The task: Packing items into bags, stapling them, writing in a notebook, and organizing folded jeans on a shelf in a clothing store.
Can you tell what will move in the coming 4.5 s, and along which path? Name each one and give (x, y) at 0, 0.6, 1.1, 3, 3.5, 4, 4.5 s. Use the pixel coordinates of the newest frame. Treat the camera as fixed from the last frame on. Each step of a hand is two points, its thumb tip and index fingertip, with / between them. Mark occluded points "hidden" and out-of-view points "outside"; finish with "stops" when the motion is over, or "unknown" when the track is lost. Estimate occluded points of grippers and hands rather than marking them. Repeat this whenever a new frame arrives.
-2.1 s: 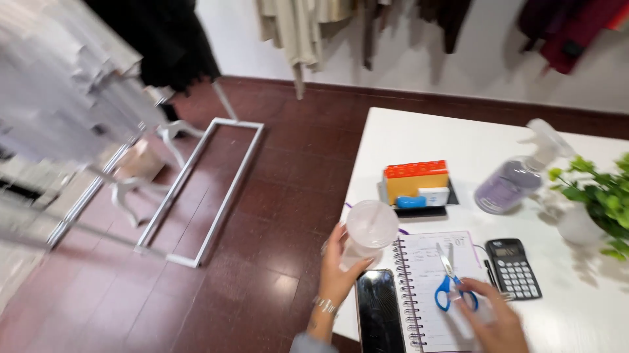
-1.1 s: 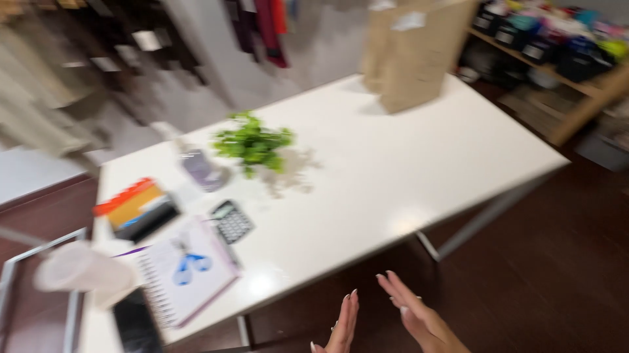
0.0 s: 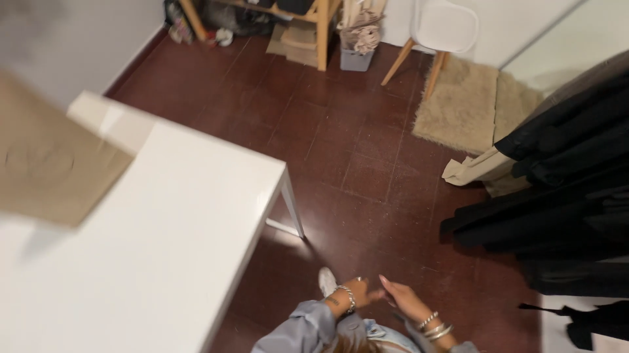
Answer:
left hand: (384, 295)/(368, 289) (409, 183)/(384, 154) (399, 110)/(377, 108) outside outside outside outside
right hand: (381, 282)/(376, 284) (393, 226)/(393, 222) (388, 133)/(384, 125) outside outside outside outside

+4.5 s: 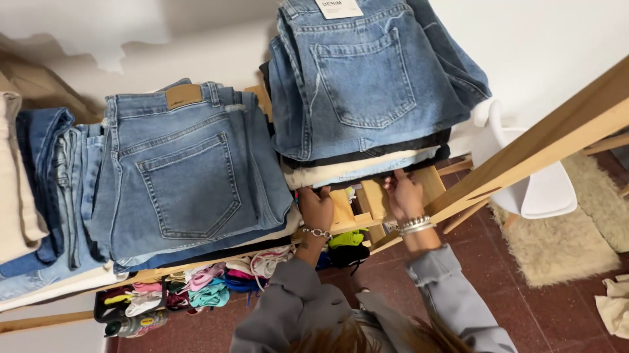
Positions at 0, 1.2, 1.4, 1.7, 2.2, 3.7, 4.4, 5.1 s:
stack of folded jeans with white label: (366, 90) (342, 143) (342, 143) (342, 143) hidden hidden hidden hidden
left hand: (323, 190)/(310, 185) (323, 260)/(304, 239) (299, 306)/(283, 290) outside outside outside outside outside
right hand: (393, 169)/(396, 174) (334, 268)/(328, 249) (302, 310)/(291, 287) outside/(235, 351) outside outside outside outside

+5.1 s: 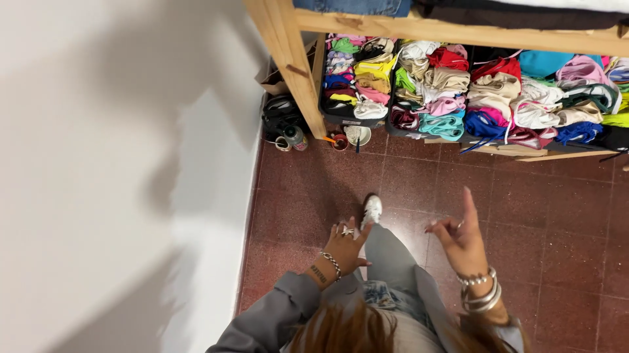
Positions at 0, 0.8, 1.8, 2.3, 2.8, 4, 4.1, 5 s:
left hand: (373, 264)/(370, 223) (583, 241)/(563, 228) outside unknown
right hand: (434, 228)/(469, 189) outside outside outside outside outside outside outside

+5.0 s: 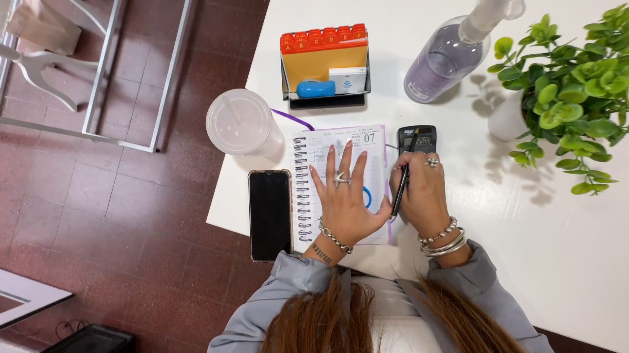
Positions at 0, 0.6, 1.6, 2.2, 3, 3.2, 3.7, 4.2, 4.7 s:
blue-handled scissors: (366, 195) (355, 183) (350, 178) stops
black pen: (400, 191) (442, 202) (577, 279) (604, 253) (588, 255) stops
loose white planner page: hidden (406, 170) (511, 257) (514, 250) (517, 241) stops
left hand: (383, 199)/(366, 153) (377, 199)/(358, 159) (493, 231)/(485, 226) (507, 222)/(510, 209) (513, 218)/(504, 211) (516, 216)/(509, 209) (519, 218)/(513, 205) stops
right hand: (399, 167)/(400, 167) (442, 177)/(436, 174) (535, 262)/(571, 261) (550, 237)/(548, 237) (531, 218)/(535, 230) (536, 220)/(539, 230) (538, 218)/(539, 228) (543, 221)/(542, 231) (543, 221)/(542, 230)

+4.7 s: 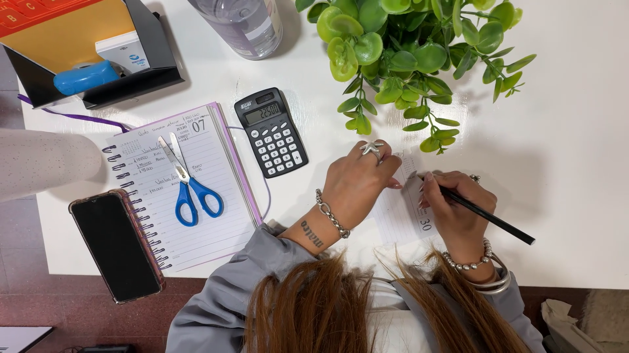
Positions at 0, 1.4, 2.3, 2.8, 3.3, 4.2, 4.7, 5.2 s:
black pen: (478, 210) (477, 212) (479, 211) (482, 211) (525, 217) (469, 220) (456, 219) (469, 214)
left hand: (399, 178)/(394, 167) (399, 179)/(394, 166) (400, 180)/(393, 166) (400, 179)/(394, 166) (404, 188)/(386, 169) (399, 192)/(394, 165) stops
right hand: (430, 176)/(431, 186) (432, 174)/(431, 185) (437, 172)/(435, 186) (441, 172)/(436, 184) (479, 175)/(480, 189) (418, 190)/(419, 193) (413, 194)/(415, 194) (418, 189)/(424, 188)

